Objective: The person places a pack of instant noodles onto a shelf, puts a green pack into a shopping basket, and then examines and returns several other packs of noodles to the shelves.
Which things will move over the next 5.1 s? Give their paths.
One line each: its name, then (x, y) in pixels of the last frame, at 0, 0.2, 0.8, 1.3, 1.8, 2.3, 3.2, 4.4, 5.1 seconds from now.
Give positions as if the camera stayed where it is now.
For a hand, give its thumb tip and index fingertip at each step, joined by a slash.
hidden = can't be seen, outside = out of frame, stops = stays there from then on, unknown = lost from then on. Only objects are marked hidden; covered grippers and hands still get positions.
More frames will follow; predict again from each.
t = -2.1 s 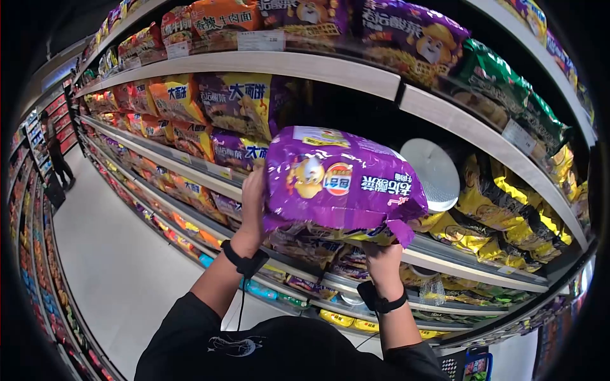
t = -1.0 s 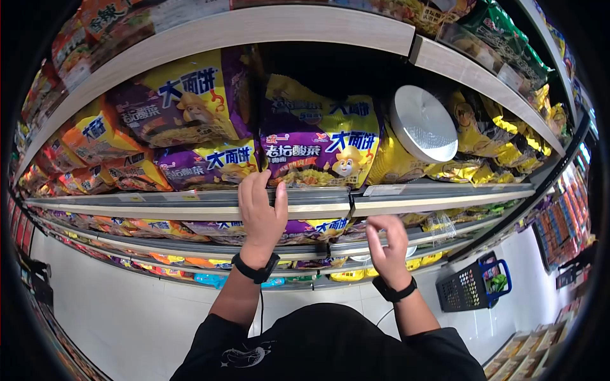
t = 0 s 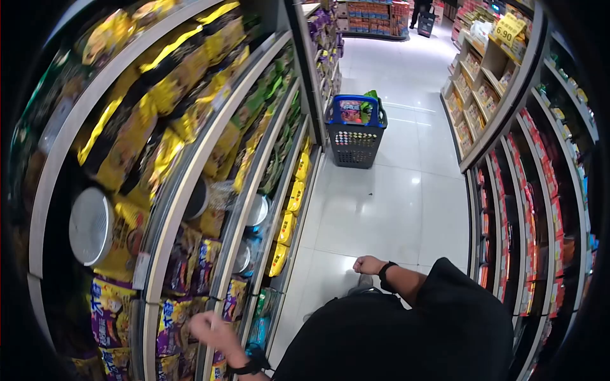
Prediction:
gray shopping basket with blue handle: (356, 131) (356, 131) (356, 131) (356, 131) (353, 120) (355, 125) (359, 167) (372, 198) (356, 273)
left hand: (210, 317)/(211, 320) (292, 305)/(290, 309) (339, 192)/(338, 194) (374, 128)/(373, 130) (344, 187)/(346, 192) (404, 213)/(402, 219) (462, 272)/(461, 273) (426, 337)/(425, 338) (423, 368)/(422, 366)
right hand: (356, 270)/(354, 269) (385, 268)/(385, 270) (420, 239)/(419, 240) (421, 160)/(420, 163) (379, 95)/(374, 89) (373, 106)/(372, 105) (386, 157)/(384, 155) (360, 224)/(358, 218) (351, 317)/(333, 304)

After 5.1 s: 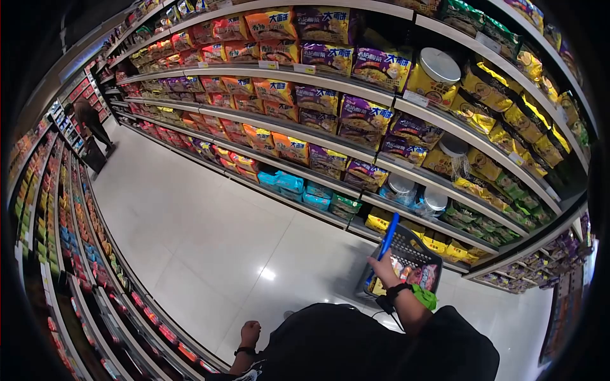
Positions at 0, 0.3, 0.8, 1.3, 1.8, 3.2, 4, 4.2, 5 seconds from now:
gray shopping basket with blue handle: (400, 270) (358, 252) (358, 252) (328, 232) (316, 227) (255, 217) stops
green noodle multipack: (424, 298) (424, 298) (424, 298) (424, 298) (424, 298) (424, 298) (273, 240) (269, 236) (206, 172)
left hand: (258, 324)/(259, 324) (244, 330)/(245, 330) (238, 334)/(240, 333) (210, 319)/(211, 321) (186, 282)/(187, 284) (170, 211)/(172, 210) (160, 251)/(160, 254) (163, 250)/(163, 253) (186, 194)/(190, 167)
right hand: (370, 257)/(382, 245) (292, 262)/(289, 242) (191, 336)/(159, 319) (280, 214)/(296, 206) (263, 202)/(271, 205) (201, 200)/(207, 203) (266, 236)/(260, 242) (265, 234)/(258, 240) (194, 172)/(191, 184)

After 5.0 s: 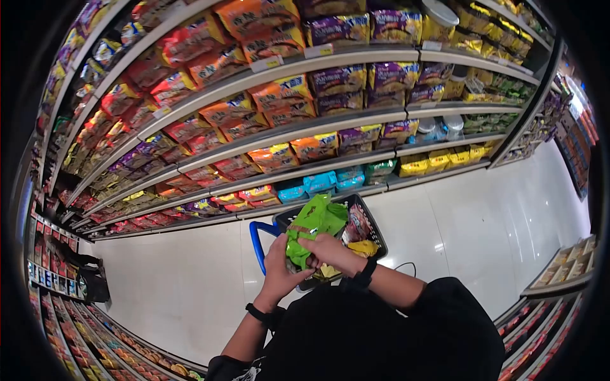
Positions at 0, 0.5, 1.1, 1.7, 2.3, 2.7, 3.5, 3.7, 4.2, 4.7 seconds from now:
green noodle multipack: (315, 227) (257, 278) (208, 324) (215, 337) (326, 312) (419, 300) (497, 254) (516, 239) (517, 201) (533, 163)
left hand: (308, 270)/(284, 238) (224, 297)/(228, 289) (190, 336)/(198, 328) (203, 340)/(207, 335) (288, 324)/(297, 317) (407, 326)/(409, 303) (509, 231)/(504, 232) (530, 209)/(523, 202) (534, 192)/(526, 178) (551, 161)/(541, 146)
right hand: (302, 238)/(306, 255) (225, 292)/(228, 295) (289, 298)/(291, 299) (265, 291)/(275, 281) (367, 311)/(349, 310) (449, 304)/(438, 302) (526, 268)/(518, 264) (539, 247)/(532, 243) (541, 207)/(535, 204) (560, 170)/(551, 166)

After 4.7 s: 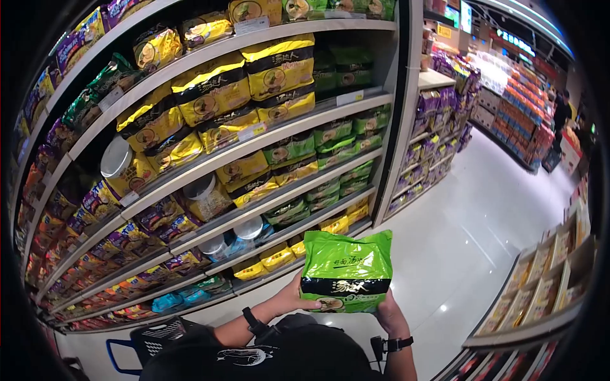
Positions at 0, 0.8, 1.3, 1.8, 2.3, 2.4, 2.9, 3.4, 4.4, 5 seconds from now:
green noodle multipack: (346, 271) (386, 138) (371, 103) (351, 79) (345, 72) (340, 68) (337, 69) (333, 69) stops
left hand: (321, 306)/(318, 267) (360, 162)/(358, 126) (350, 108)/(338, 91) (337, 88)/(326, 77) (335, 91)/(323, 76) (334, 90)/(321, 77) (332, 93)/(322, 81) (335, 93)/(333, 91) stops
right hand: (377, 300)/(374, 281) (393, 176)/(399, 163) (385, 124)/(383, 117) (366, 90)/(363, 85) (359, 91)/(357, 78) (358, 87)/(358, 77) (355, 82)/(358, 76) (353, 81)/(357, 77) (363, 88)/(362, 78) (383, 145)/(376, 141)

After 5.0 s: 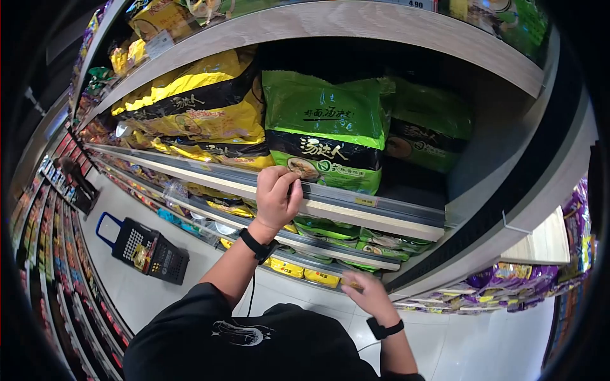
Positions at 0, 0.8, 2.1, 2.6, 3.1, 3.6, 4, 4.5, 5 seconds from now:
left hand: (298, 182)/(297, 176) (280, 208)/(275, 203) unknown
right hand: (347, 291)/(350, 278) (356, 335)/(353, 334) (297, 370)/(302, 373) (299, 361)/(302, 358) (321, 351)/(320, 351) (235, 340)/(235, 337) (181, 324)/(183, 325) (163, 282)/(164, 283) (106, 278)/(108, 279)

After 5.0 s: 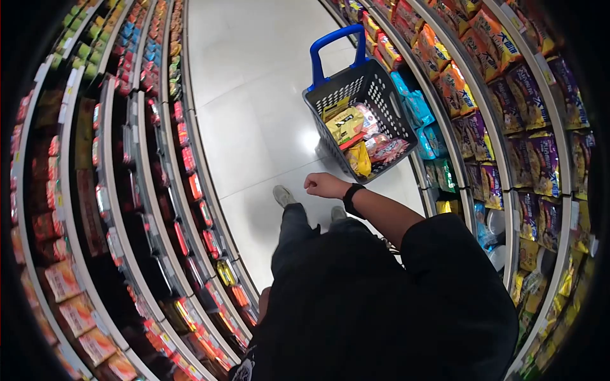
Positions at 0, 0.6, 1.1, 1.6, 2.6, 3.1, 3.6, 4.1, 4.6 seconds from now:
pale yellow noodle multipack: (345, 124) (345, 124) (345, 124) (347, 125) (356, 61) (241, 34) (201, 51) (203, 43) (224, 18)
left hand: (270, 290)/(269, 289) (217, 174)/(219, 174) (211, 167)/(214, 169) (223, 123)/(217, 135) (291, 57)/(292, 69) (223, 25)/(242, 32) (177, 44)/(196, 44) (168, 47)/(186, 45) (190, 10)/(204, 12)
right hand: (311, 191)/(311, 188) (349, 178)/(351, 185) (343, 140)/(343, 145) (339, 129)/(341, 135) (344, 60)/(342, 74) outside (216, 14)/(211, 20) (206, 31)/(218, 37) (246, 5)/(245, 14)

